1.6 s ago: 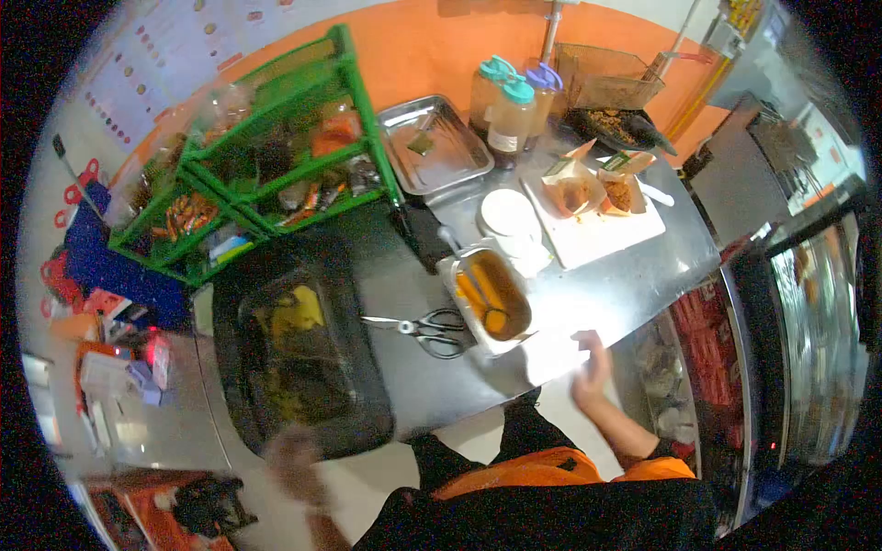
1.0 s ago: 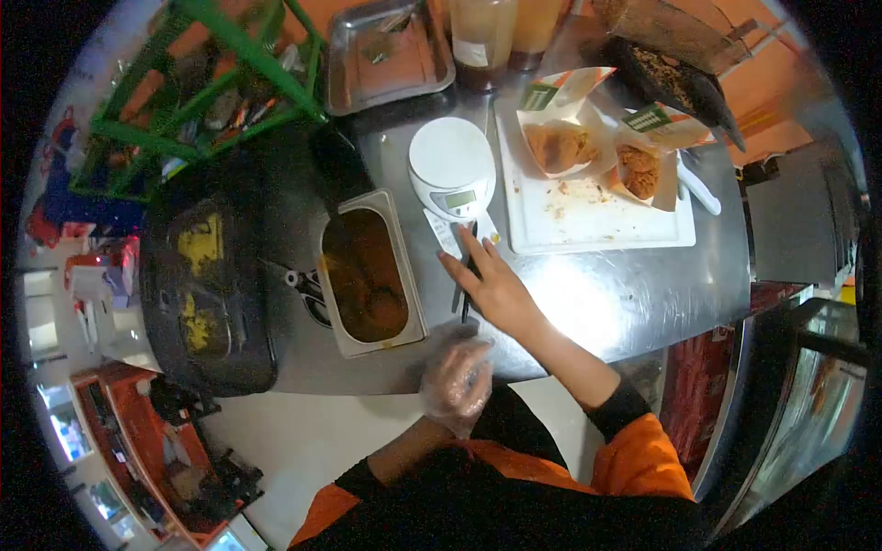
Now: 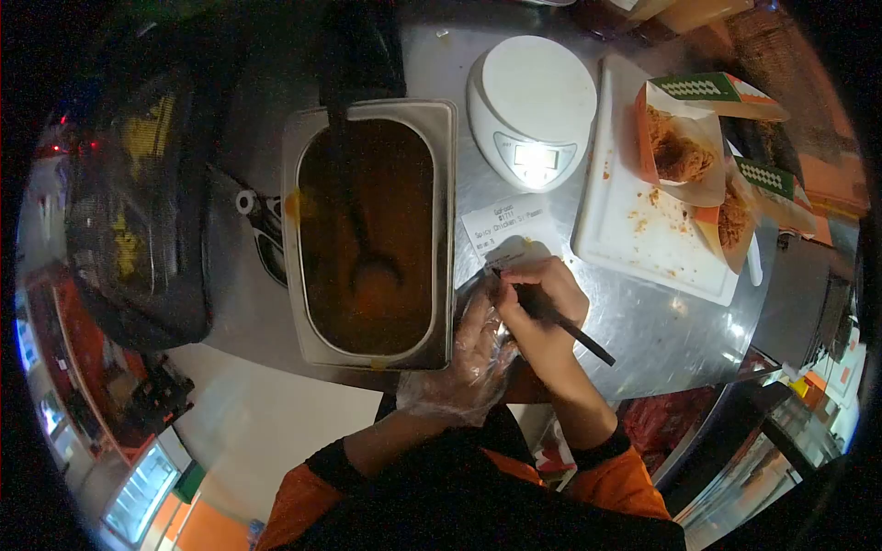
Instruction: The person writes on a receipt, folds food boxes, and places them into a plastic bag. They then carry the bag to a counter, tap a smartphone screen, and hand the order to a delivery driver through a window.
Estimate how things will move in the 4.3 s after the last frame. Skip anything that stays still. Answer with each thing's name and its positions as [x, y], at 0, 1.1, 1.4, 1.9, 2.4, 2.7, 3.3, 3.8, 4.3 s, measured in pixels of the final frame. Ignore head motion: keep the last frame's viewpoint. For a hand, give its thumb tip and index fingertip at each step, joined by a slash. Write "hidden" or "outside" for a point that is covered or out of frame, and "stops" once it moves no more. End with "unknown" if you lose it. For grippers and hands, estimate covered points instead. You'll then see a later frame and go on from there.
black pen: [557, 318] [574, 312] [576, 316] [525, 241] [490, 238] stops
steel sauce pan with ladle: [368, 236] [368, 236] [368, 236] [368, 236] [368, 236] [368, 236] [365, 198] [251, 133] [249, 4]
white and orange food box: [740, 214] [740, 214] [740, 214] [740, 214] [740, 214] [740, 214] [740, 214] [753, 211] [769, 214]
left hand: [510, 345]/[496, 300] [514, 342]/[497, 297] [509, 340]/[491, 298] [515, 347]/[499, 300] [553, 424]/[583, 397] [744, 301]/[760, 218] [531, 294]/[282, 142] [312, 116]/[147, 25] outside
right hand: [507, 289]/[512, 279] [523, 283]/[525, 273] [528, 284]/[529, 274] [508, 287]/[530, 250] [744, 325]/[770, 308] [810, 290]/[831, 285] [791, 335]/[815, 313] [794, 293]/[809, 275] [825, 219]/[849, 189]

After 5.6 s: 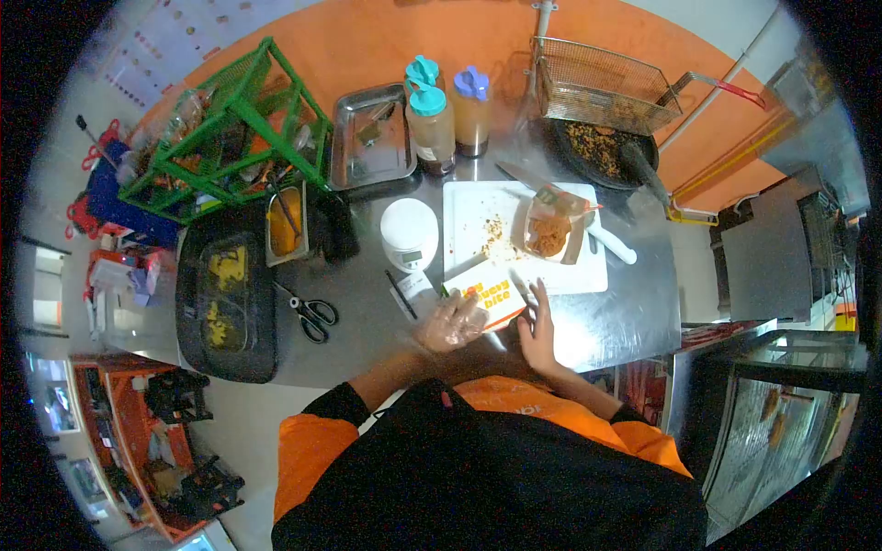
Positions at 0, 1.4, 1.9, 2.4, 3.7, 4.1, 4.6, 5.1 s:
white and orange food box: [485, 296] [491, 349] [493, 350] [495, 349] [506, 359] [543, 339] stops
white and orange food box: [553, 227] [553, 227] [553, 227] [553, 227] [553, 227] [553, 226] [538, 236] [534, 252]
left hand: [471, 323]/[480, 309] [481, 347]/[469, 319] [480, 343]/[469, 329] [474, 340]/[475, 319] [489, 354]/[485, 340] [544, 265]/[524, 220] [517, 239]/[533, 227] [557, 256]/[559, 228]
right hand: [514, 317]/[539, 284] [515, 343]/[524, 337] [512, 336]/[518, 331] [518, 333]/[519, 331] [518, 338]/[514, 333] [582, 227]/[620, 209] [585, 244]/[583, 220] [556, 259]/[570, 239]

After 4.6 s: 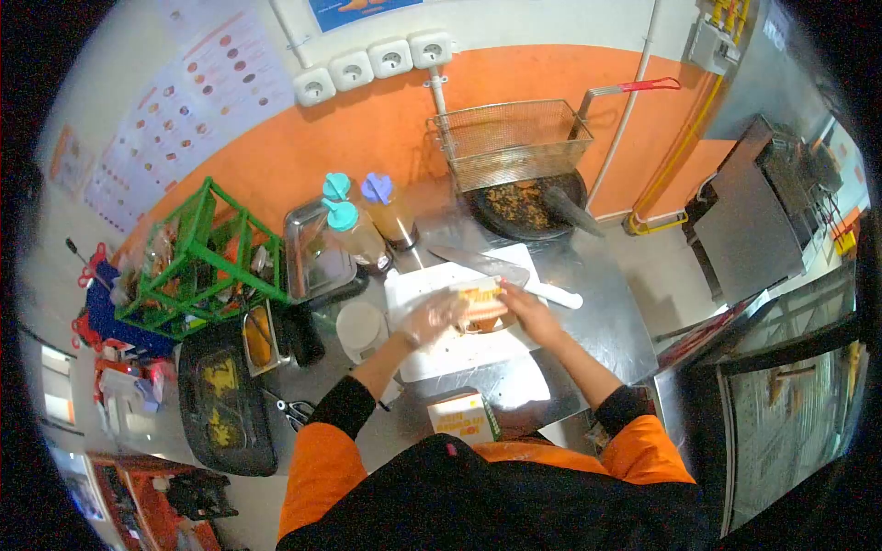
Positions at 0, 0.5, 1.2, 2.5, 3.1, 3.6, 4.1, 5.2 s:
white paper receipt: [378, 385] [378, 385] [378, 385] [378, 385] [378, 385] [378, 385] [378, 385] [164, 466]
white and orange food box: [462, 419] [462, 419] [462, 419] [462, 419] [462, 419] [460, 425] [400, 442] [198, 511]
white and orange food box: [481, 307] [479, 324] [473, 327] [474, 329] [457, 405] [467, 424] [429, 460] [226, 509]
left hand: [452, 319]/[463, 305] [485, 329]/[481, 302] [477, 317]/[469, 293] [454, 314]/[454, 305] [436, 367]/[447, 373] [446, 419]/[432, 398] [395, 463]/[399, 444] [206, 525]/[209, 512]
right hand: [515, 308]/[504, 287] [489, 330]/[502, 306] [496, 317]/[503, 315] [498, 311]/[501, 313] [472, 379]/[465, 371] [481, 415]/[485, 390] [431, 440]/[433, 423] [173, 465]/[164, 459]

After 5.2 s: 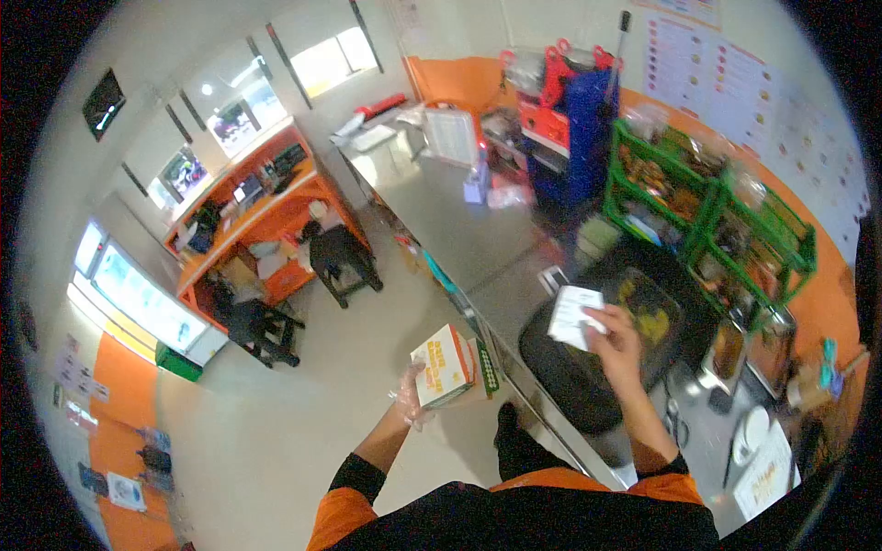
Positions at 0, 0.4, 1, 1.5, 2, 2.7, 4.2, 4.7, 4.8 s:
white paper receipt: [576, 317] [512, 222] stops
white and orange food box: [473, 369] [416, 217] [420, 182] [420, 176] stops
white and orange food box: [442, 366] [395, 220] [422, 178] [413, 163] [406, 136] [405, 119] [400, 126] [405, 149] [400, 157]
left hand: [422, 366]/[439, 358] [382, 214]/[395, 216] [424, 177]/[431, 177] [407, 163]/[410, 163] [399, 142]/[404, 137] [397, 116]/[408, 120] [392, 123]/[404, 126] [399, 145]/[408, 149] [395, 153]/[403, 158]
right hand: [588, 333]/[587, 312] [510, 226]/[516, 212] [430, 169]/[442, 170] [420, 165]/[427, 166] [473, 180]/[476, 185] [482, 203]/[487, 203] [422, 121]/[429, 118] [438, 143]/[448, 144] [469, 155]/[481, 155]

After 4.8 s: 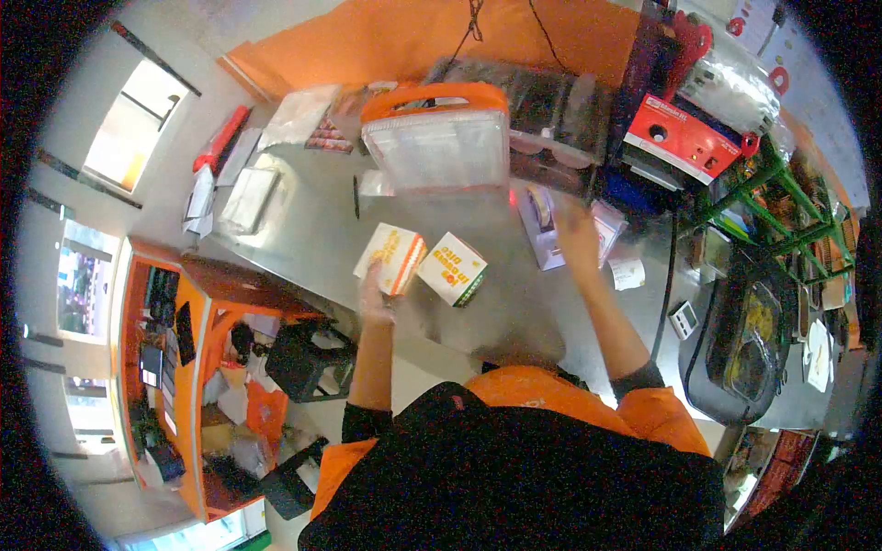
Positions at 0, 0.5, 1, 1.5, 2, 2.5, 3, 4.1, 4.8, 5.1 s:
white paper receipt: [628, 273] [628, 273] [628, 273] [628, 273] [628, 273] [628, 273] [628, 273] [651, 249] [353, 253] [360, 257]
white and orange food box: [452, 269] [452, 269] [459, 260] [477, 248] [459, 226] [449, 226] [462, 249] [367, 262] [344, 264] [341, 266]
white and orange food box: [390, 258] [375, 267] [375, 267] [375, 267] [375, 267] [375, 267] [375, 267] [375, 267] hidden hidden
left hand: [378, 258]/[387, 251] [367, 285]/[336, 288] [468, 270]/[433, 251] [474, 271]/[451, 252] [445, 248]/[455, 239] [431, 245]/[436, 223] [447, 283]/[441, 252] [358, 281]/[343, 274] [381, 282]/[365, 265] [375, 276]/[357, 263]
right hand: [554, 210]/[564, 197] [565, 241]/[565, 234] [565, 267]/[568, 268] [497, 266]/[500, 268] [520, 235]/[520, 235] [488, 276]/[485, 273] [480, 291]/[486, 290] [649, 266]/[666, 242] [366, 256]/[347, 231] [542, 216]/[553, 202]

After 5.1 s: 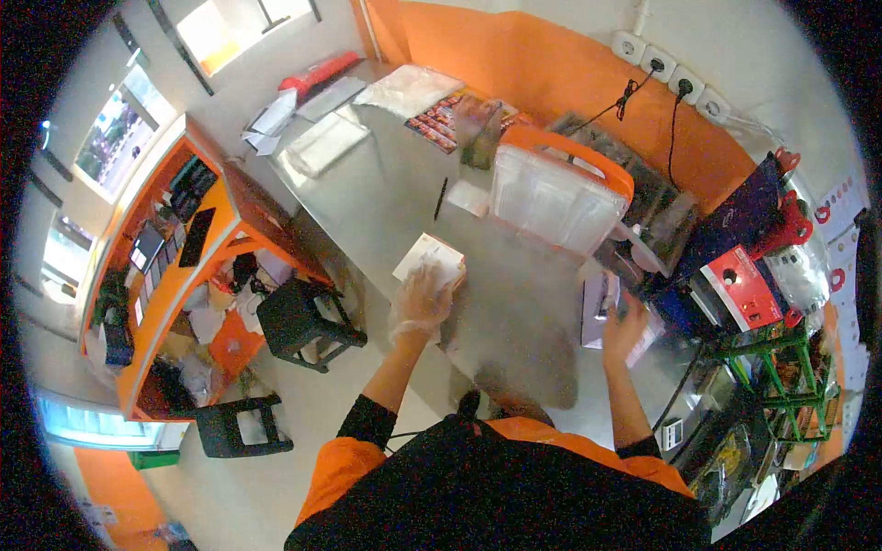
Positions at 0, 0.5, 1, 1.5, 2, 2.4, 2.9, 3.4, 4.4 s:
white paper receipt: [436, 262] [435, 263] [436, 262] [430, 258] [415, 253] [432, 266] [425, 226] hidden hidden
white and orange food box: [429, 267] [431, 272] [437, 266] [415, 251] [385, 239] [401, 241] [398, 204] hidden hidden
white and orange food box: hidden hidden hidden hidden hidden [435, 272] [422, 239] hidden hidden
clear plastic bag: [327, 143] [327, 143] [327, 143] [327, 143] [327, 143] [327, 143] [327, 143] [323, 143] [299, 108]
left hand: [444, 288]/[432, 267] [449, 287]/[421, 271] [453, 288]/[418, 271] [445, 298]/[434, 279] [431, 293]/[430, 272] [413, 285]/[390, 259] [409, 231]/[397, 215] [293, 165]/[292, 162] [283, 139]/[297, 141]
right hand: [613, 304]/[627, 296] [614, 333]/[614, 332] [604, 350]/[605, 347] [453, 259]/[448, 247] [425, 256]/[434, 230] [426, 258]/[445, 249] [417, 176]/[437, 173] [308, 154]/[314, 154] [250, 122]/[244, 116]

